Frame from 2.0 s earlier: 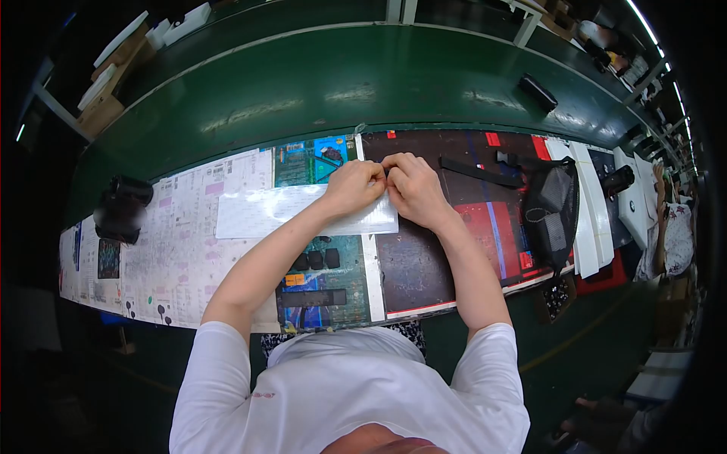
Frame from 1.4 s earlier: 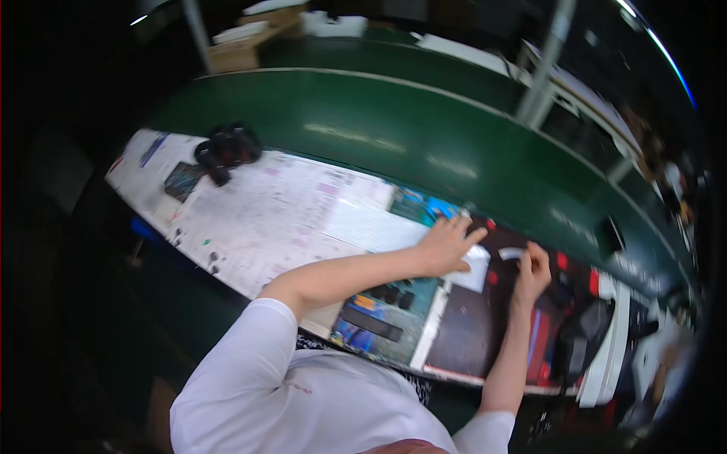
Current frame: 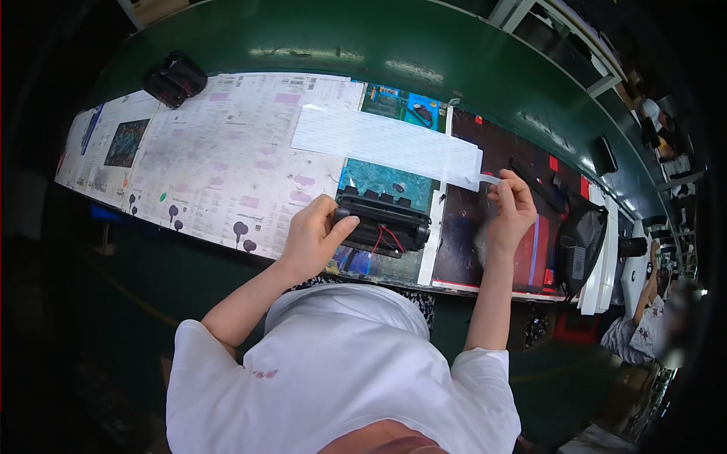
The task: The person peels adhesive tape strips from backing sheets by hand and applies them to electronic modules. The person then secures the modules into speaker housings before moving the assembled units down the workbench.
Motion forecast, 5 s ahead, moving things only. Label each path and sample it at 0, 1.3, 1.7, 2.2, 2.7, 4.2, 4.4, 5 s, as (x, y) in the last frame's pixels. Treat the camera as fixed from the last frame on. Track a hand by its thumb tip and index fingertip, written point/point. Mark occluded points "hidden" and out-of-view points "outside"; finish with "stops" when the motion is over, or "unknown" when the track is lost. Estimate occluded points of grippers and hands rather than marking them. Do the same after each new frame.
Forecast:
white adhesive tape strip: (490, 179) (394, 211) (388, 212) (388, 212) (384, 213) (378, 223) (367, 268) (379, 232)
left hand: (352, 217)/(332, 223) (359, 205)/(351, 204) (357, 209)/(350, 207) (359, 208)/(349, 205) (356, 237)/(357, 196) (343, 228)/(333, 224) (337, 257)/(330, 255) (349, 225)/(340, 223)
right hand: (503, 181)/(501, 178) (419, 221)/(423, 218) (413, 223)/(416, 223) (414, 221)/(418, 222) (418, 221)/(427, 211) (413, 222)/(422, 213) (396, 272)/(401, 267) (408, 238)/(413, 231)

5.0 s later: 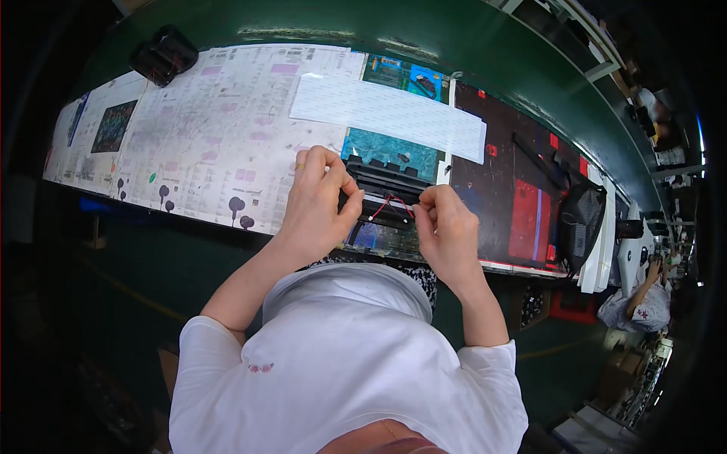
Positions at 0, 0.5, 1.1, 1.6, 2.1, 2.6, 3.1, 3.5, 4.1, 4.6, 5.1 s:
black speaker housing with red wires: (386, 196) (387, 194) (388, 191) (409, 141) (476, 47) (549, 74) stops
black speaker housing with red wires: (176, 49) (176, 49) (176, 49) (176, 49) (179, 50) (370, 189) (383, 197) stops
white adhesive tape strip: hidden hidden hidden hidden hidden hidden hidden hidden (473, 121) (472, 111) (422, 133)
left hand: (356, 194)/(347, 192) (345, 204)/(336, 186) (379, 216)/(376, 200) (224, 85)/(210, 69) (173, 48)/(168, 40) (336, 168)/(324, 174) (353, 184)/(336, 189) (389, 121)/(378, 118) (460, 148)/(471, 124) (446, 145)/(435, 120) (391, 143)/(381, 137)
right hand: (418, 208)/(425, 200) (429, 229)/(434, 211) (397, 213)/(404, 206) (437, 176)/(457, 160) (476, 75)/(488, 61) (403, 226)/(409, 173) (421, 224)/(423, 180) (499, 139)/(498, 123) (481, 125)/(482, 123) (493, 115)/(495, 116) (450, 137)/(450, 133)

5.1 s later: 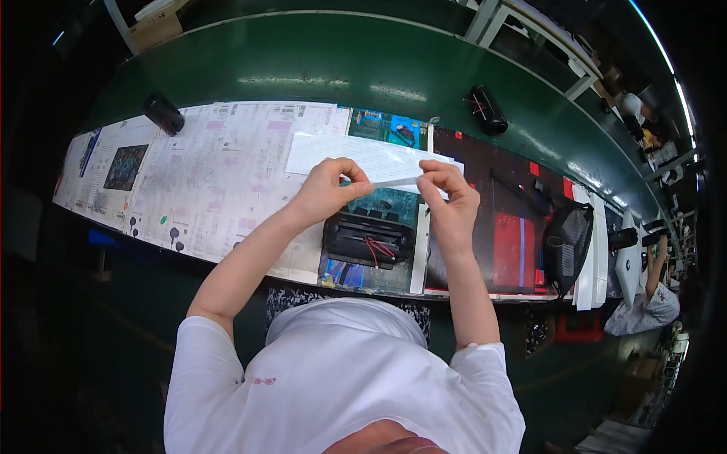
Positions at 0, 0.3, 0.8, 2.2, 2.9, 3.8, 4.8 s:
white adhesive tape strip: (396, 182) (378, 225) (373, 225) (364, 225) (355, 216) (369, 237) (359, 233)
left hand: (370, 192)/(362, 188) (347, 225)/(341, 221) (346, 223)/(340, 216) (344, 232)/(337, 207) (334, 228)/(326, 224) (342, 236)/(333, 234) (361, 255)/(362, 241)
right hand: (420, 183)/(420, 179) (401, 228)/(403, 226) (397, 233)/(399, 231) (388, 227)/(395, 208) (393, 201)/(398, 198) (398, 245)/(403, 241) (381, 253)/(382, 242)

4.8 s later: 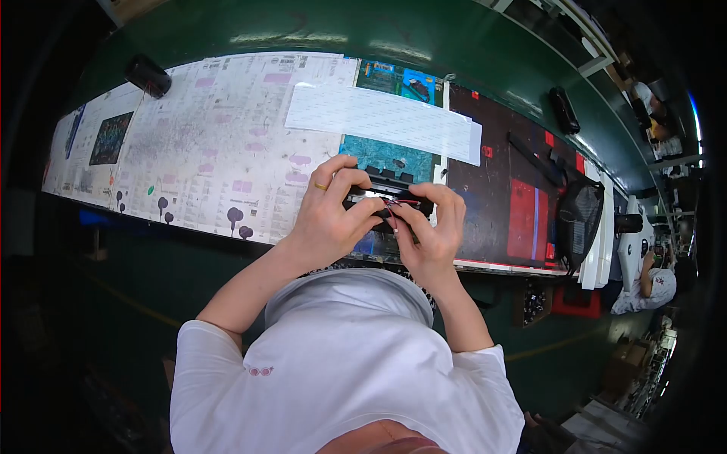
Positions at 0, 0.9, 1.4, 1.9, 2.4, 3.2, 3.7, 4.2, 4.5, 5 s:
black speaker housing with red wires: (386, 201) (379, 202) (474, 62) (516, 75) stops
black speaker housing with red wires: (148, 76) (145, 79) (316, 148) (382, 200) (377, 203) stops
white adhesive tape strip: hidden hidden hidden hidden hidden (475, 124) (410, 131) (388, 187) stops
left hand: (374, 220)/(377, 205) (139, 76)/(136, 69) (275, 134)/(262, 147) (355, 190)/(326, 199) (419, 145)/(424, 124) (444, 160)/(433, 132) (386, 139)/(377, 140) (353, 184)/(346, 179) stops
right hand: (396, 219)/(400, 206) (406, 226)/(433, 209) (483, 83)/(492, 69) (481, 150)/(487, 136) (471, 124)/(472, 117) (493, 124)/(497, 124) (439, 146)/(440, 139) (416, 197)/(419, 196) (415, 195)/(418, 193) (417, 198)/(430, 191)

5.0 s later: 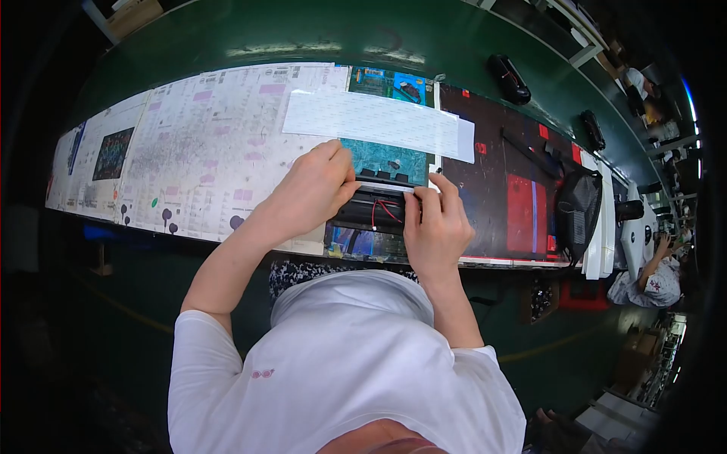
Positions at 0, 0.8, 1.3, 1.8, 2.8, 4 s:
black speaker housing with red wires: (370, 208) (355, 205) (375, 205) (376, 205) (376, 205) (376, 194)
white adhesive tape strip: (383, 187) (383, 188) (383, 188) (363, 169) (382, 209) hidden
left hand: (351, 185)/(342, 177) (347, 219)/(350, 172) (349, 186)/(342, 179) (330, 181)/(319, 178) (351, 205)/(339, 203) (375, 221)/(372, 207)
right hand: (412, 197)/(424, 190) (355, 187)/(349, 169) (414, 194)/(413, 175) (397, 154)/(402, 150) (410, 212)/(413, 212) (389, 214)/(391, 206)

